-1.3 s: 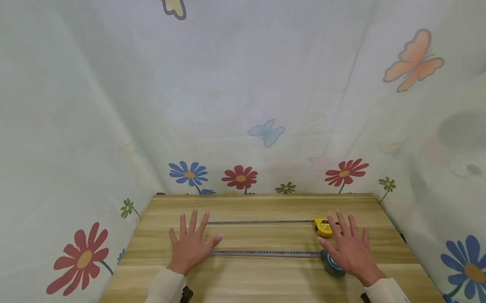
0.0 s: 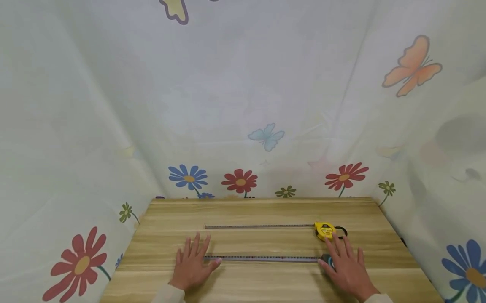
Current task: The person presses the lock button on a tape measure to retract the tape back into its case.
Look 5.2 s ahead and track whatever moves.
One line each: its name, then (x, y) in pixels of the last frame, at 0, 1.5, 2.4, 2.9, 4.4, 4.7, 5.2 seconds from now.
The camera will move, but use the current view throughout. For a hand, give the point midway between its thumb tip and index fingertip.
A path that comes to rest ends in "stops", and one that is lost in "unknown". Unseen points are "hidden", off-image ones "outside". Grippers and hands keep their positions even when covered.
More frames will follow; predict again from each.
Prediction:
blue and grey tape measure: (327, 263) (327, 263) (331, 263) (337, 260) (350, 238) stops
left hand: (211, 244) (196, 251) (195, 256) (194, 252) (182, 231) stops
right hand: (314, 247) (314, 256) (315, 257) (321, 254) (332, 233) stops

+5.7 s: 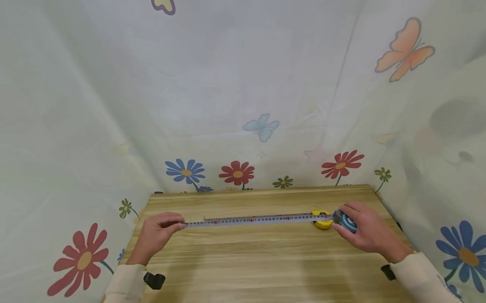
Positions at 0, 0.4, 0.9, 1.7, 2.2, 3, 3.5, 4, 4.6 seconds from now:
blue and grey tape measure: (346, 221) (345, 220) (342, 219) (341, 218) (339, 218) (338, 218) (336, 218) (333, 217) (331, 218)
left hand: (183, 220) (184, 220) (186, 219) (189, 219) (190, 219) (191, 219) (191, 218) (192, 219) (196, 218)
right hand: (327, 218) (325, 217) (322, 217) (323, 215) (322, 215) (320, 215) (318, 214) (316, 214) (314, 215)

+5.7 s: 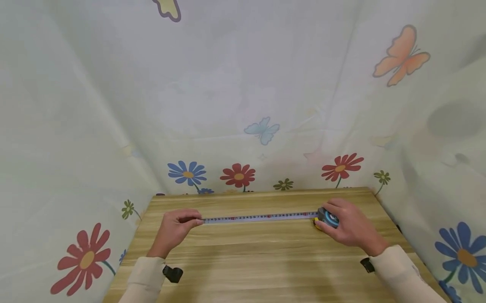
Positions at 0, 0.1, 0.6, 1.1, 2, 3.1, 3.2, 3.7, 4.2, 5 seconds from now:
blue and grey tape measure: (329, 218) (328, 218) (327, 217) (326, 216) (324, 216) (320, 215) (320, 215) (318, 216) stops
left hand: (200, 217) (200, 217) (202, 217) (204, 216) (204, 216) (206, 216) (207, 216) (208, 216) stops
right hand: (311, 214) (311, 215) (310, 214) (309, 214) (307, 214) (303, 213) (303, 213) (302, 213) (300, 212) (297, 212)

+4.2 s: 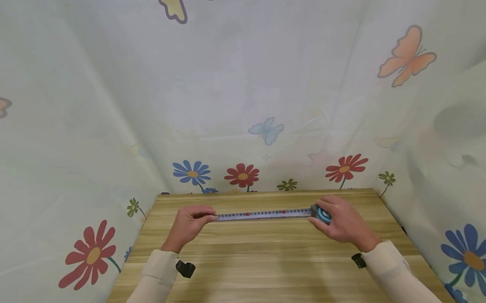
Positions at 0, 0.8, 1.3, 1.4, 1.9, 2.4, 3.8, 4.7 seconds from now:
blue and grey tape measure: (322, 215) (320, 215) (318, 215) (317, 215) (317, 214) (315, 214) (308, 213) (303, 214)
left hand: (213, 214) (216, 215) (218, 215) (218, 215) (220, 215) (222, 215) (223, 214) (228, 215)
right hand: (305, 212) (303, 212) (301, 212) (300, 212) (300, 212) (299, 213) (292, 212) (288, 213)

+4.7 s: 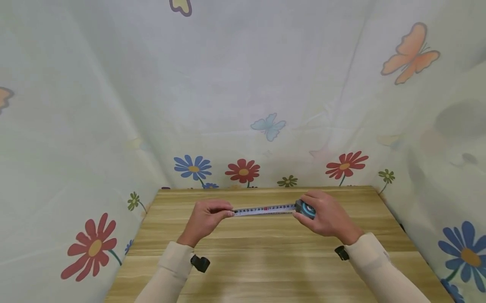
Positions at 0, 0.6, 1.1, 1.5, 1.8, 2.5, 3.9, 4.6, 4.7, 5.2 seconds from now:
blue and grey tape measure: (306, 210) (305, 208) (303, 208) (303, 208) (301, 209) (299, 209) (294, 212) (292, 215) stops
left hand: (231, 210) (232, 209) (234, 208) (234, 207) (236, 207) (240, 208) (242, 207) (246, 209) stops
right hand: (291, 209) (288, 208) (287, 208) (286, 207) (285, 208) (282, 209) (277, 210) (277, 213) stops

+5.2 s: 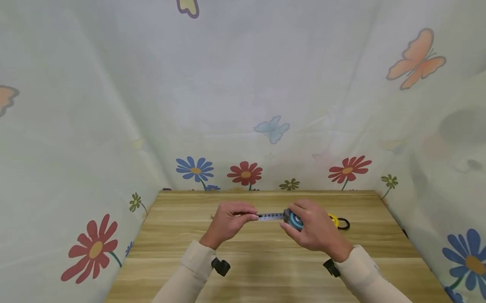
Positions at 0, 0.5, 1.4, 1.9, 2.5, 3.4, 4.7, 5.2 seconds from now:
blue and grey tape measure: (294, 220) (291, 220) (286, 222) (285, 223) (281, 226) (264, 241) (236, 277) (234, 279)
left hand: (253, 214) (255, 214) (260, 214) (262, 215) (266, 217) (254, 228) (234, 265) (232, 270)
right hand: (278, 218) (274, 218) (271, 219) (270, 220) (265, 224) (249, 237) (228, 272) (227, 275)

